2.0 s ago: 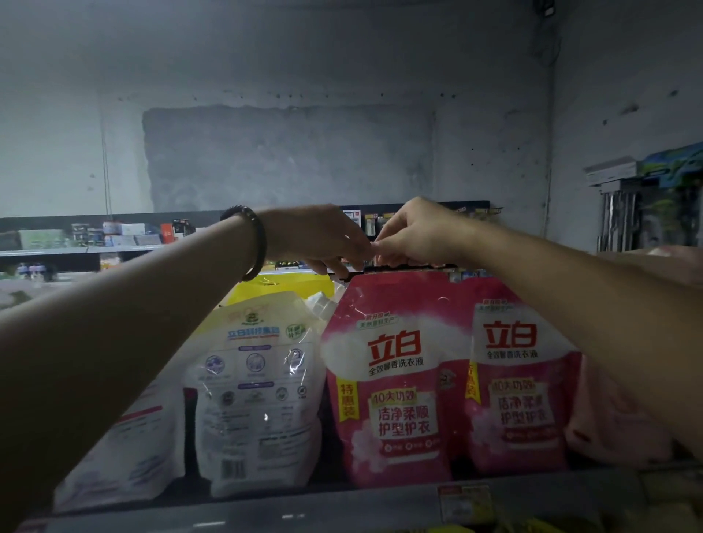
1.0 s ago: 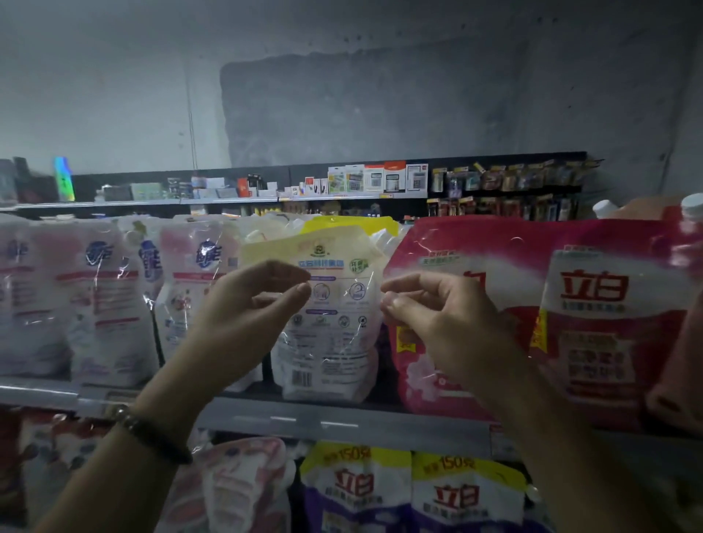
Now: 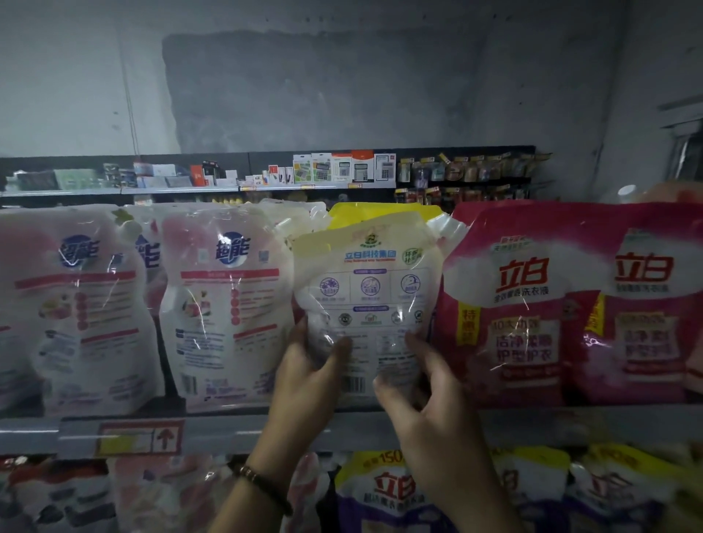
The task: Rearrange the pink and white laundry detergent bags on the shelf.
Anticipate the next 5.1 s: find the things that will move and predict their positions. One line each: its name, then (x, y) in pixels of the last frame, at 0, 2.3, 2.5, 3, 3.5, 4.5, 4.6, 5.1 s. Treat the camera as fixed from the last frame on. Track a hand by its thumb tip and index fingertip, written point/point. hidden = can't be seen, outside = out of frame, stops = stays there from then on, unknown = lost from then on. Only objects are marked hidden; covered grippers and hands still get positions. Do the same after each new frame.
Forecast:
yellow, white and purple detergent pouch: (368, 308) (389, 274) (383, 288) (369, 293) (365, 301) (381, 303) stops
left hand: (355, 331)/(336, 313) (386, 373)/(385, 345) (367, 355)/(326, 307) (355, 349)/(338, 318) (364, 360)/(335, 323) (380, 373)/(352, 327) (380, 371)/(354, 329) (354, 359)/(338, 328)
right hand: (375, 373)/(401, 324) (413, 285)/(401, 301) (417, 277)/(406, 296) (399, 283)/(393, 294) (398, 299)/(399, 296) (422, 342)/(440, 315) (420, 341)/(440, 312) (383, 358)/(395, 330)

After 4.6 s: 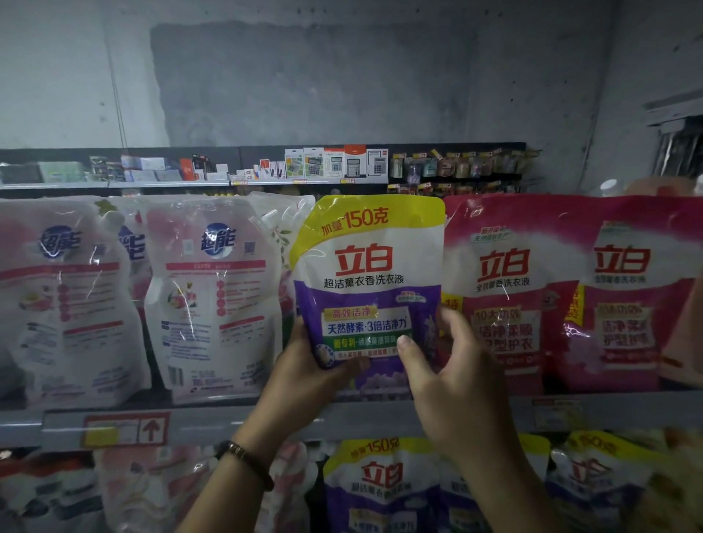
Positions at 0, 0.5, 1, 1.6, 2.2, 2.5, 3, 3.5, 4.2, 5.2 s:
rose-print white and green detergent pouch: (215, 298) (215, 298) (215, 298) (210, 294) (204, 296) (201, 297) (188, 290) (151, 287) (174, 292) (222, 299)
left hand: (366, 361)/(340, 320) (340, 349)/(325, 319) (238, 351)/(227, 335) (225, 370)/(193, 318) (243, 379)/(190, 322) (244, 388)/(185, 321) (217, 394)/(161, 311) (181, 368)/(165, 314) (155, 293)/(185, 297) (179, 283)/(221, 301)
right hand: (404, 330)/(424, 303) (368, 348)/(380, 321) (264, 360)/(270, 336) (229, 350)/(245, 306) (234, 333)/(225, 323) (231, 323)/(229, 319) (232, 320)/(229, 326) (176, 366)/(159, 356) (182, 397)/(164, 349) (233, 381)/(265, 348)

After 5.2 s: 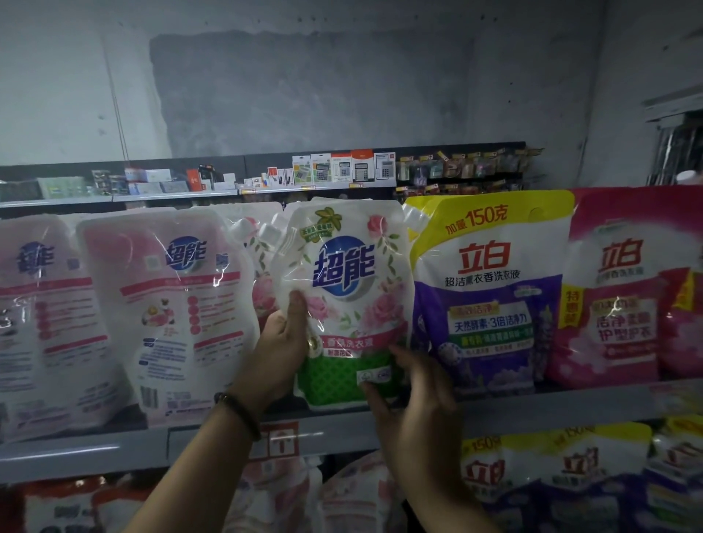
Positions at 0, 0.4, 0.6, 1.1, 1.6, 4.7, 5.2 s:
rose-print white and green detergent pouch: (179, 315) (179, 315) (179, 315) (179, 315) (179, 315) (112, 282) (196, 301)
left hand: (301, 290)/(333, 307) (332, 303)/(318, 307) (361, 357)/(303, 321) (359, 361)/(315, 329) (257, 372)/(243, 353) unknown
right hand: (364, 387)/(391, 351) (366, 384)/(394, 353) (365, 385)/(393, 349) (370, 381)/(391, 348) (280, 388)/(286, 354) (111, 432)/(137, 371) (177, 439)/(208, 358)

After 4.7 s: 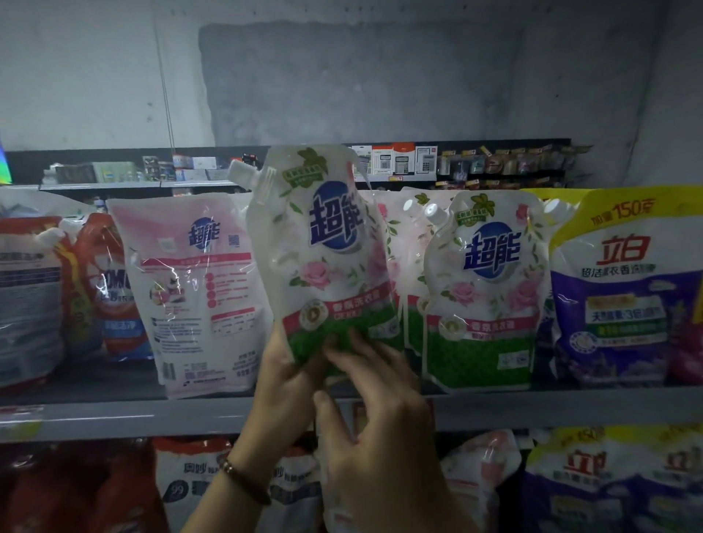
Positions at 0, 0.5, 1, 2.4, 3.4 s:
rose-print white and green detergent pouch: (326, 255) (358, 278) (361, 283) (362, 290) (288, 291)
right hand: (322, 390)/(330, 338) (347, 403)/(370, 332) (348, 419)/(362, 350) (351, 437)/(353, 385) (160, 377)/(200, 321)

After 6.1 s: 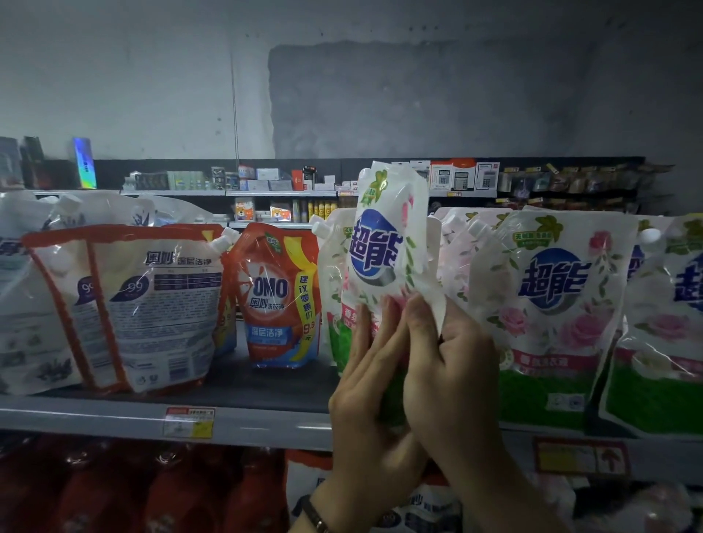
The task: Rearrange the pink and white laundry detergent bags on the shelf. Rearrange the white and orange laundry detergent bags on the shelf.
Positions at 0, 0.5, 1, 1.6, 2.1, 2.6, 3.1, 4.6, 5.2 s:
rose-print white and green detergent pouch: (393, 280) (397, 286) (377, 284) (377, 307) (384, 308) stops
right hand: (420, 293)/(401, 281) (446, 280)/(432, 268) (423, 271)/(408, 270) (410, 297)/(416, 295) (404, 351)/(444, 311) (423, 368)/(445, 336) (441, 374)/(442, 355) outside outside

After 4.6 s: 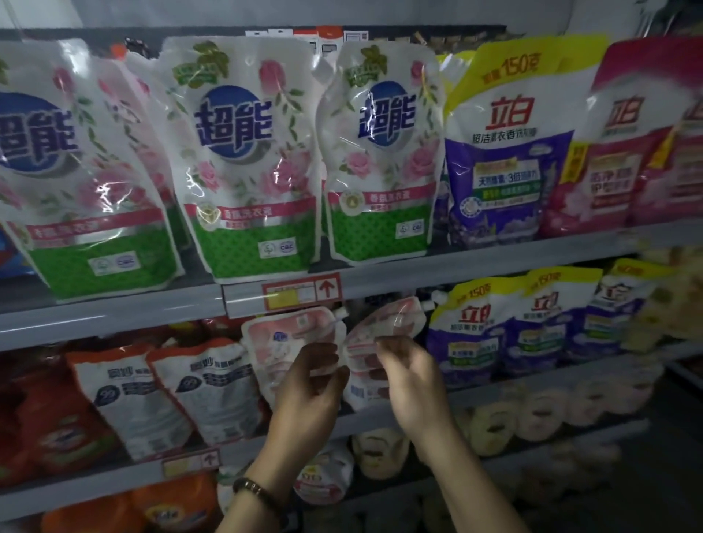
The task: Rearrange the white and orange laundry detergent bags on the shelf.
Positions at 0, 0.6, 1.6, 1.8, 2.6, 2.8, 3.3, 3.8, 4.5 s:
small pink and white detergent pouch: (376, 349) (376, 349) (383, 356) (387, 354) (395, 337) (390, 341) (412, 355) (409, 354) (400, 347)
left hand: (343, 362)/(336, 346) (358, 352)/(339, 323) (354, 342)/(344, 332) (359, 329)/(360, 332) (370, 349)/(392, 347) (388, 367)/(397, 357) (434, 372)/(440, 346) (370, 336)/(375, 329) (362, 346)/(360, 348)
right hand: (376, 339)/(366, 343) (393, 346)/(382, 348) (393, 351)/(393, 329) (398, 352)/(391, 332) (384, 348)/(387, 331) (375, 346)/(389, 351) (417, 320)/(413, 330) (422, 316)/(434, 338) (426, 308)/(440, 320)

